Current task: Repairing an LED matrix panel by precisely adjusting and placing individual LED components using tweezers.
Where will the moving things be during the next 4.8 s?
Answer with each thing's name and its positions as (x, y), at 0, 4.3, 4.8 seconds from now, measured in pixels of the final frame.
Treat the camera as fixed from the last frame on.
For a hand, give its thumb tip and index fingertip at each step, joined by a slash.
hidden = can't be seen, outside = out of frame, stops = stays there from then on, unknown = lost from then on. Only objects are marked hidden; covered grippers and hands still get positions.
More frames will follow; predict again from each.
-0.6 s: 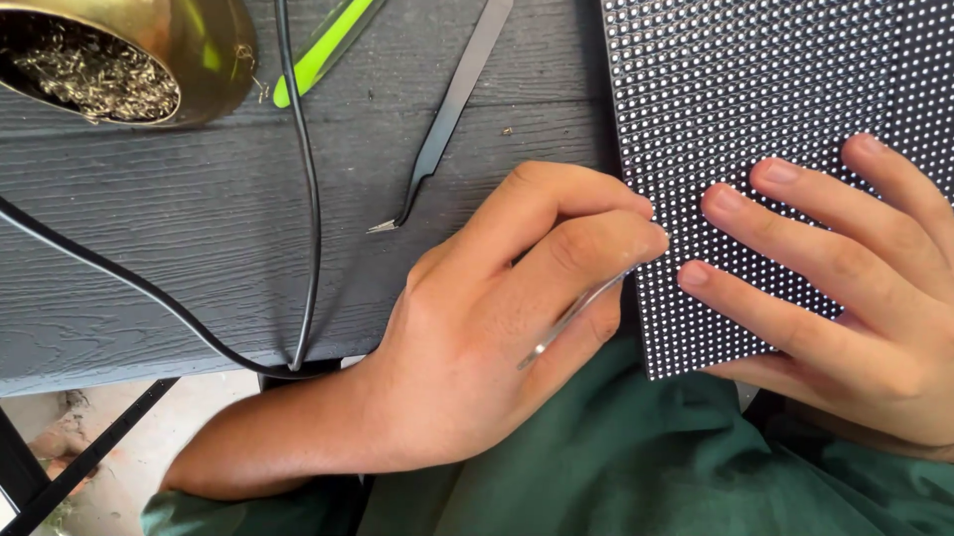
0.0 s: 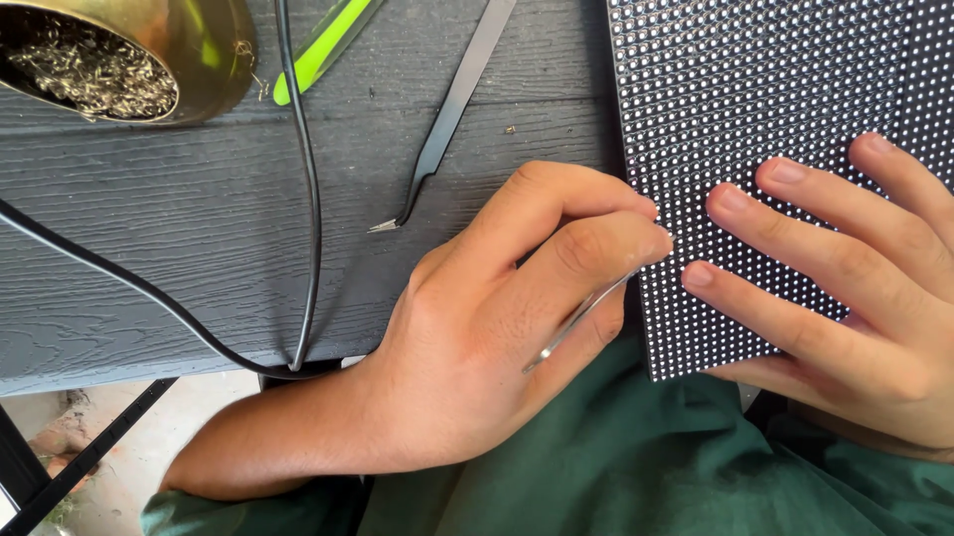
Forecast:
left hand: (607, 258)/(656, 243) (580, 436)/(592, 359) (584, 439)/(600, 357)

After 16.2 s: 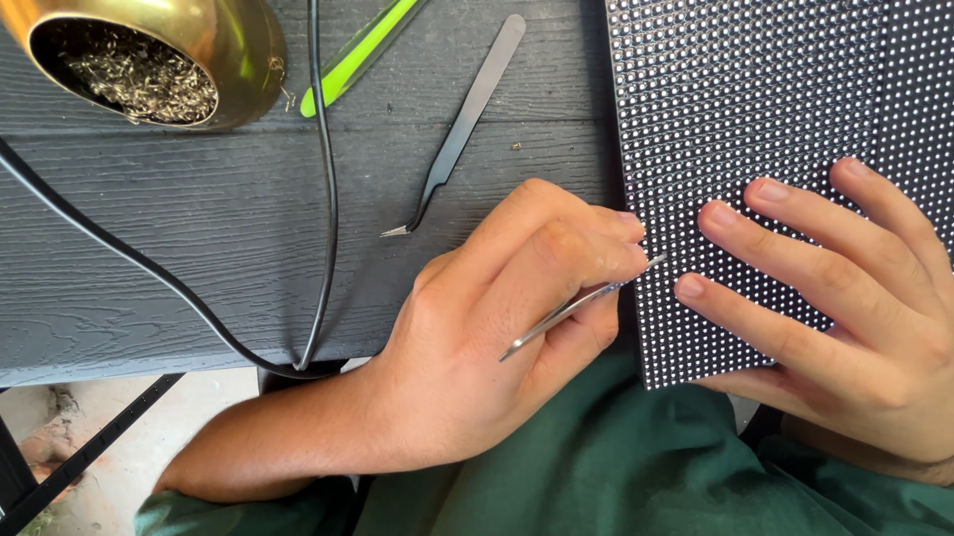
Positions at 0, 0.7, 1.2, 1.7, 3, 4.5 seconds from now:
silver straight tweezers: (581, 302) (594, 351) (624, 363) (623, 358) (623, 361) (613, 363)
left hand: (606, 282)/(631, 264) (614, 283)/(599, 316) (643, 303)/(620, 332) (629, 292)/(620, 324) (628, 293)/(619, 326) (619, 308)/(640, 281)
right hand: (702, 392)/(685, 280) (714, 393)/(691, 280) (732, 394)/(708, 276) stops

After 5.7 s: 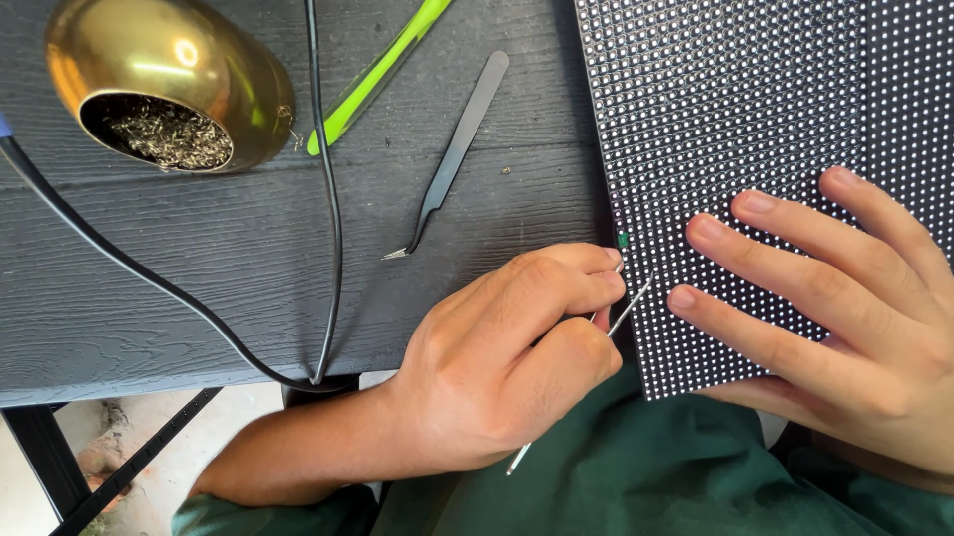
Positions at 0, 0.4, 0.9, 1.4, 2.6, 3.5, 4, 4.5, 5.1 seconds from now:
left hand: (595, 315)/(591, 317) (597, 316)/(599, 301) (595, 317)/(598, 302) (592, 314)/(594, 310) (585, 314)/(603, 301) (591, 316)/(602, 310) (592, 318)/(592, 311) (577, 312)/(584, 332) (591, 319)/(591, 321)

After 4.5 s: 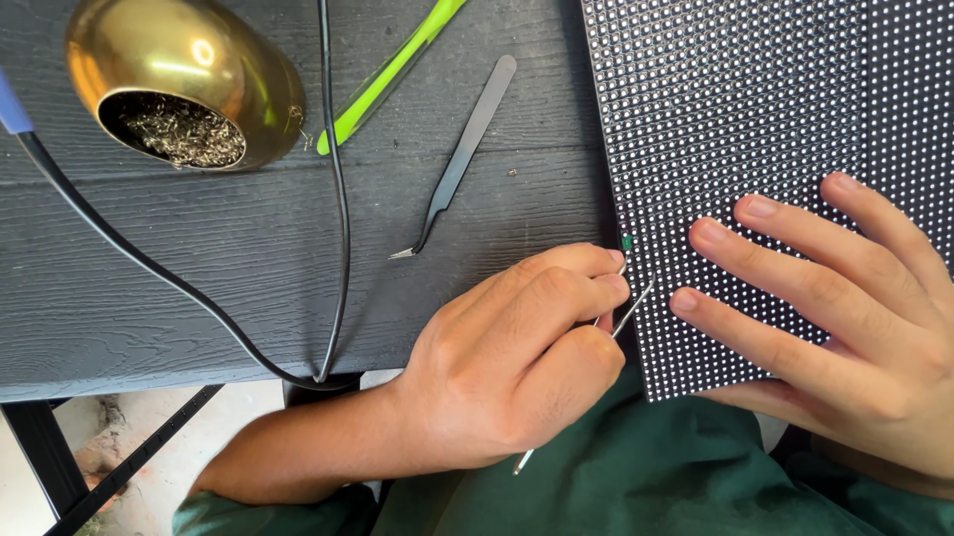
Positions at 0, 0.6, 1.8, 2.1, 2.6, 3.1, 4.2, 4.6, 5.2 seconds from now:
silver straight tweezers: (584, 375) (583, 376) (574, 377) (571, 377) (567, 375) (541, 373) (535, 376) stops
left hand: (584, 310)/(590, 329) (596, 317)/(598, 318) (597, 317)/(586, 325) (598, 322)/(575, 342) (593, 316)/(564, 342) (535, 305)/(540, 336) (534, 305)/(537, 346) stops
right hand: (699, 403)/(678, 293) (700, 398)/(678, 293) (691, 403)/(674, 292) (689, 398)/(674, 296) (688, 403)/(671, 295) (672, 400)/(655, 298) (666, 401)/(653, 298) stops

